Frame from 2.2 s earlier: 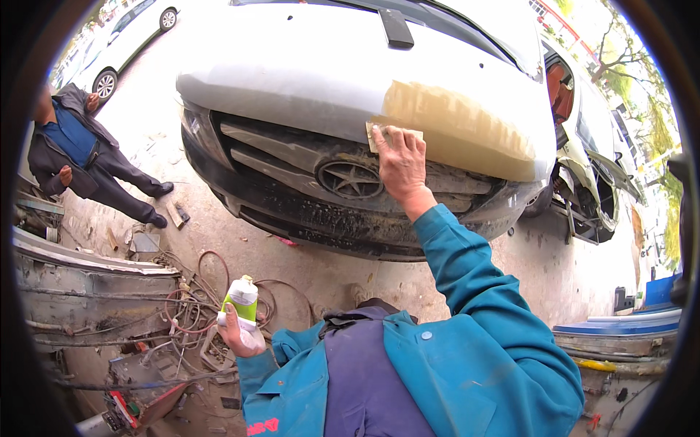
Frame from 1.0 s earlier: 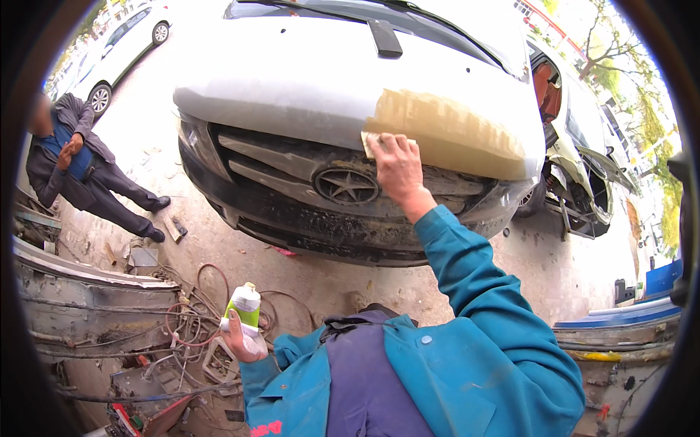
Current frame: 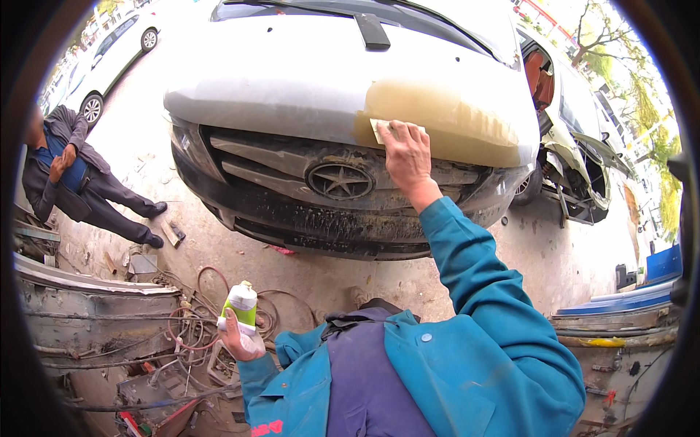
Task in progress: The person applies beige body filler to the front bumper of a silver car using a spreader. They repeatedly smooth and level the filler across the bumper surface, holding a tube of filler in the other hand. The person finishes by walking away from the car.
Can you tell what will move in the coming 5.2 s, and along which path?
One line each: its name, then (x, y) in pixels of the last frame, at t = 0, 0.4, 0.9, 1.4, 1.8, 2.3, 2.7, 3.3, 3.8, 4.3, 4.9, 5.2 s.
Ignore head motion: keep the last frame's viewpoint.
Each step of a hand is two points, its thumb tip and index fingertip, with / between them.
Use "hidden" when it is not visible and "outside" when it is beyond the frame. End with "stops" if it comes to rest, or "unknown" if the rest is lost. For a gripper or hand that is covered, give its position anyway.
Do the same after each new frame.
flat beige filler spreader: (395, 131) (393, 171) (394, 167) (382, 102) (380, 132) (374, 128) (378, 88) (394, 87) (411, 100) (413, 126) (428, 138) (446, 101)
right hand: (391, 145)/(380, 126) (392, 179)/(380, 159) (392, 176)/(381, 157) (378, 116)/(367, 100) (378, 138)/(369, 122) (376, 135)/(363, 123) (377, 95)/(369, 86) (396, 96)/(387, 87) (414, 107)/(404, 99) (424, 129)/(410, 120) (440, 141)/(426, 128) (449, 108)/(442, 97)

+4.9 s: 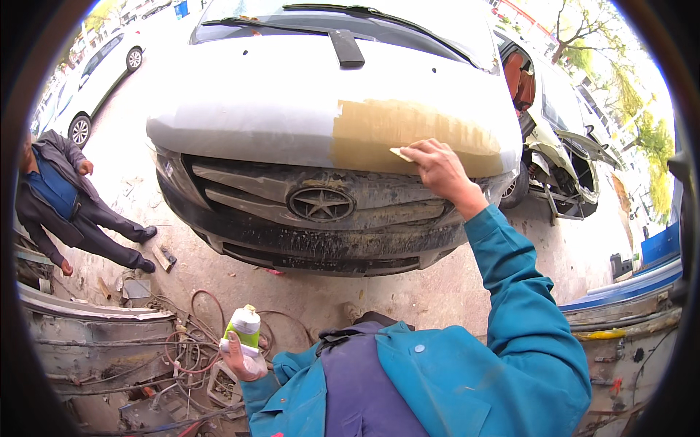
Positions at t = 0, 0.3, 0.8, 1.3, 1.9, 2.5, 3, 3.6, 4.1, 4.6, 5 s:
flat beige filler spreader: (407, 154) (423, 114) (409, 197) (314, 278) (312, 316) (274, 399) outside outside outside outside outside
green and white filler tube: (242, 331) (240, 333) (242, 338) (270, 414) outside outside outside outside hidden outside outside
left hand: (226, 334)/(233, 324) (222, 336)/(227, 327) (227, 337)/(231, 329) (267, 411)/(264, 391) outside outside outside outside outside outside outside
right hand: (420, 156)/(405, 144) (427, 121)/(419, 110) (410, 199)/(402, 187) (315, 260)/(302, 267) (300, 309)/(297, 314) (269, 399)/(262, 398) (214, 435)/outside outside outside outside (143, 436)/(146, 436)

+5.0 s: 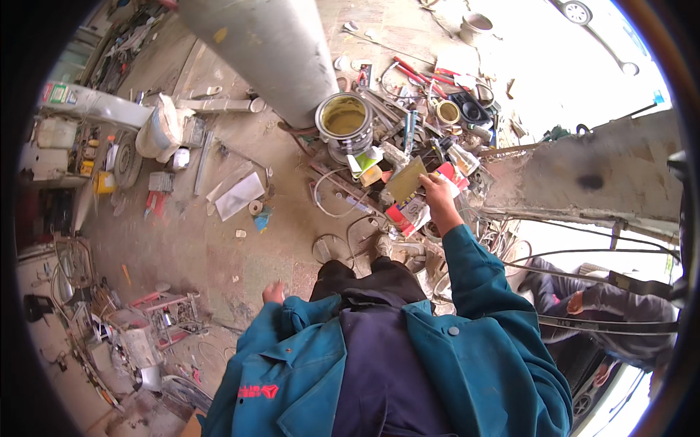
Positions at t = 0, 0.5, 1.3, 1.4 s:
flat beige filler spreader: (406, 180) (425, 177) hidden hidden
left hand: (283, 278)/(283, 283) (307, 312)/(307, 314) (230, 331)/(235, 334) (234, 331)/(240, 335)
right hand: (419, 176)/(415, 178) (415, 169)/(415, 171) (249, 210)/(248, 208) (240, 209)/(240, 207)

